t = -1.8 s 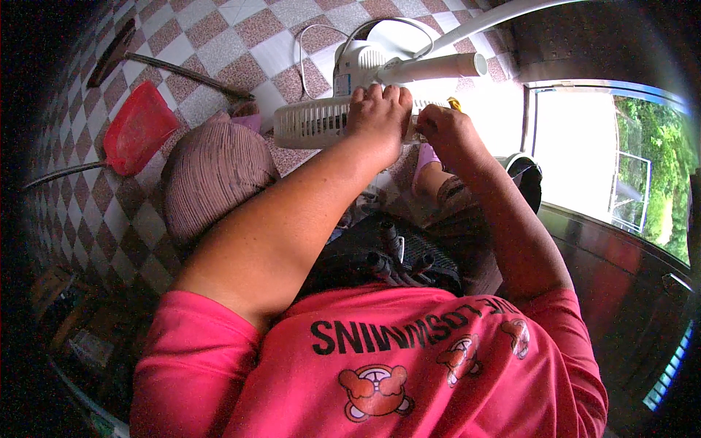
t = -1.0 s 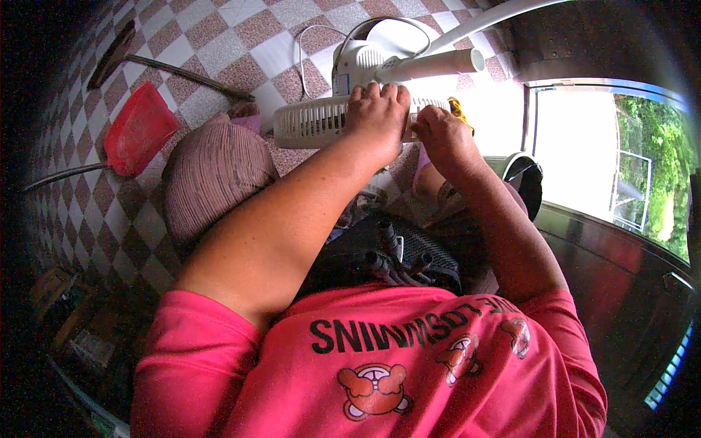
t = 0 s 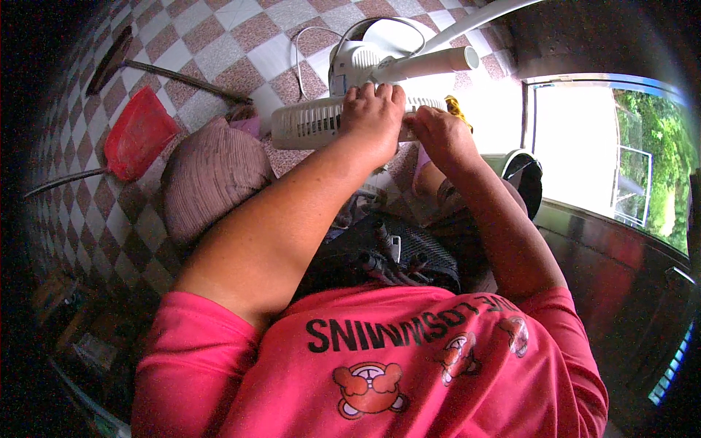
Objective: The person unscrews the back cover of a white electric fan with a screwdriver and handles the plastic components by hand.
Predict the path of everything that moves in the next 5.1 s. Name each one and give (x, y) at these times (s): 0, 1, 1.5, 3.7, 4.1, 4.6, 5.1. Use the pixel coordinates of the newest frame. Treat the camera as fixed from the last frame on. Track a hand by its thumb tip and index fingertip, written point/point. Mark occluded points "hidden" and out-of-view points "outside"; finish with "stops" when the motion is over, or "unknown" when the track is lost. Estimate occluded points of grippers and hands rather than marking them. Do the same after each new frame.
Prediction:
white electric fan head: (343, 102) (344, 95) (344, 95) (348, 88) (342, 89) (346, 89) (357, 90)
left hand: (386, 119)/(393, 92) (380, 114)/(386, 88) (381, 115)/(387, 89) (388, 126)/(388, 82) (387, 129)/(385, 86) (388, 132)/(389, 83) (374, 129)/(384, 84)
right hand: (413, 126)/(416, 126) (418, 120)/(413, 111) (417, 123)/(415, 117) (413, 117)/(417, 115) (409, 119)/(410, 117) (409, 121)/(411, 115) (402, 137)/(413, 77)

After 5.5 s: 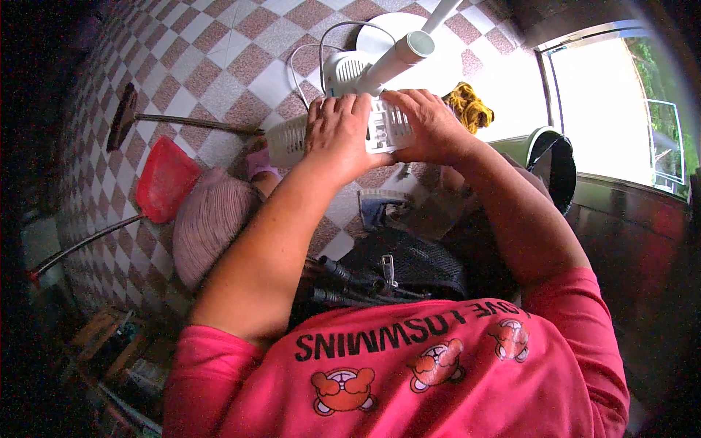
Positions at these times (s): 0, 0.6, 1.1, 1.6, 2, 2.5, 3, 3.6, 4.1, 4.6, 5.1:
left hand: (384, 153)/(367, 99) (384, 159)/(363, 100) (371, 139)/(363, 99) (371, 133)/(361, 111) (373, 135)/(364, 106) (367, 153)/(367, 93) (374, 146)/(369, 91) (365, 148)/(361, 94) (350, 141)/(346, 88) (334, 144)/(329, 90) (323, 163)/(308, 107)
right hand: (398, 149)/(386, 95) (397, 148)/(384, 97) (391, 155)/(382, 98) (393, 153)/(381, 101) (395, 150)/(384, 99) (397, 149)/(387, 94) (397, 138)/(391, 128) (379, 137)/(377, 125) (515, 126)/(513, 126) (455, 186)/(455, 175) (447, 152)/(447, 147)

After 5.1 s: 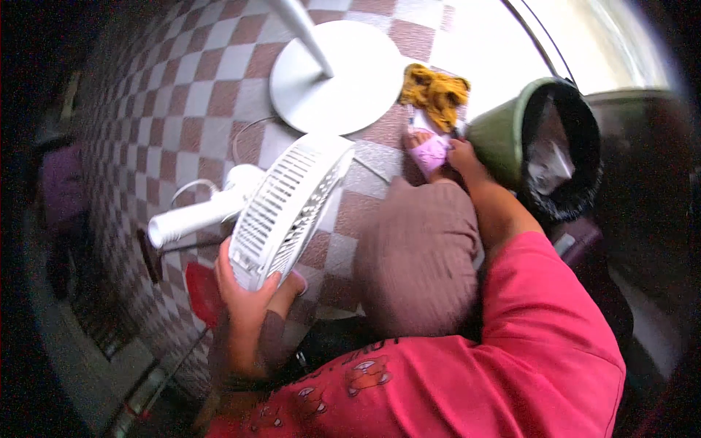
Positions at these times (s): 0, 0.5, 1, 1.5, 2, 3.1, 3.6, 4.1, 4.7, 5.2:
white electric fan head: (274, 206) (264, 214) (258, 214) (269, 207) (265, 201) (262, 207) stops
black-handled screwdriver: (457, 134) (460, 132) (468, 127) (483, 127) (227, 312) (169, 314) (162, 326) (167, 324) (166, 315) (152, 315)
left hand: (272, 272)/(229, 237) (285, 269)/(235, 237) (286, 257)/(236, 222) (300, 239)/(253, 202) (297, 233)/(249, 187) stops
right hand: (448, 149)/(446, 142) (452, 139)/(458, 141) (465, 150)/(465, 135) (481, 141)/(481, 118) (200, 348)/(133, 281) (132, 315)/(110, 279) (129, 329)/(112, 301) (132, 325)/(111, 297) (128, 322)/(110, 282) (122, 320)/(106, 287)

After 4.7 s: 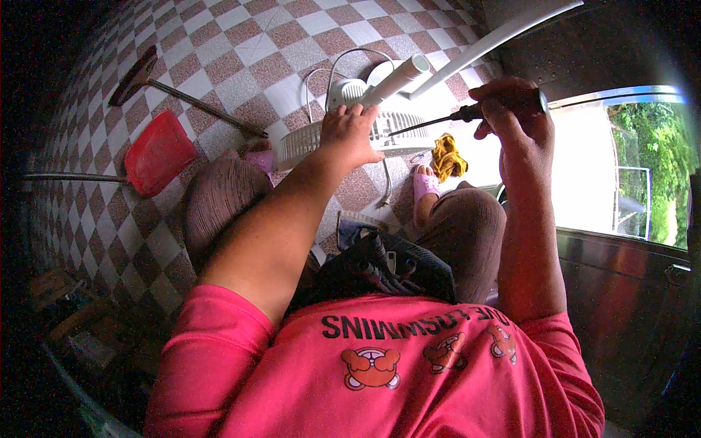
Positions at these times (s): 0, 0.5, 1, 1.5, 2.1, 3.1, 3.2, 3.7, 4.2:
black-handled screwdriver: (467, 114) (459, 103) (457, 106) (453, 101) (448, 98) (452, 99) (451, 98) (456, 103) (460, 107)
right hand: (491, 102)/(489, 86) (482, 94)/(475, 75) (485, 106)/(473, 82) (476, 94)/(466, 77) (454, 81)/(462, 62) (470, 81)/(485, 73) (468, 85)/(483, 70) (478, 92)/(500, 80) (476, 103)/(496, 90)

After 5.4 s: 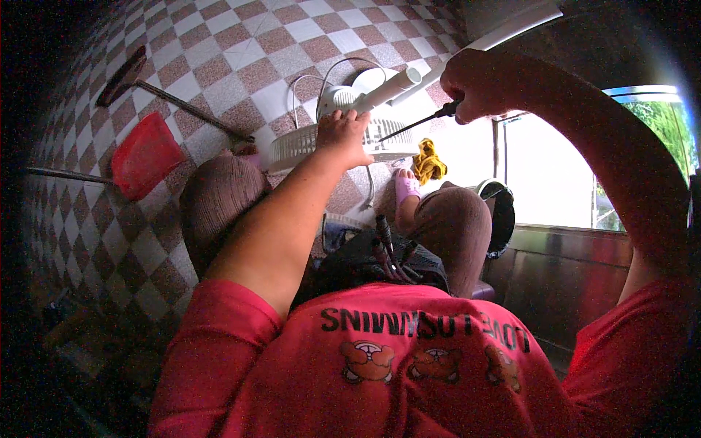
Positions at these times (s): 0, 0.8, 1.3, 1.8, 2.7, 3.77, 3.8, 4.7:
black-handled screwdriver: (447, 109) (438, 110) (442, 110) (443, 118) (443, 118) (433, 112) (435, 112) (445, 124)
right hand: (468, 115)/(470, 98) (451, 102)/(467, 93) (449, 109)/(469, 104) (451, 115)/(476, 118) (454, 116)/(464, 107) (461, 106)/(455, 97) (462, 109)/(457, 99) (459, 127)/(470, 116)

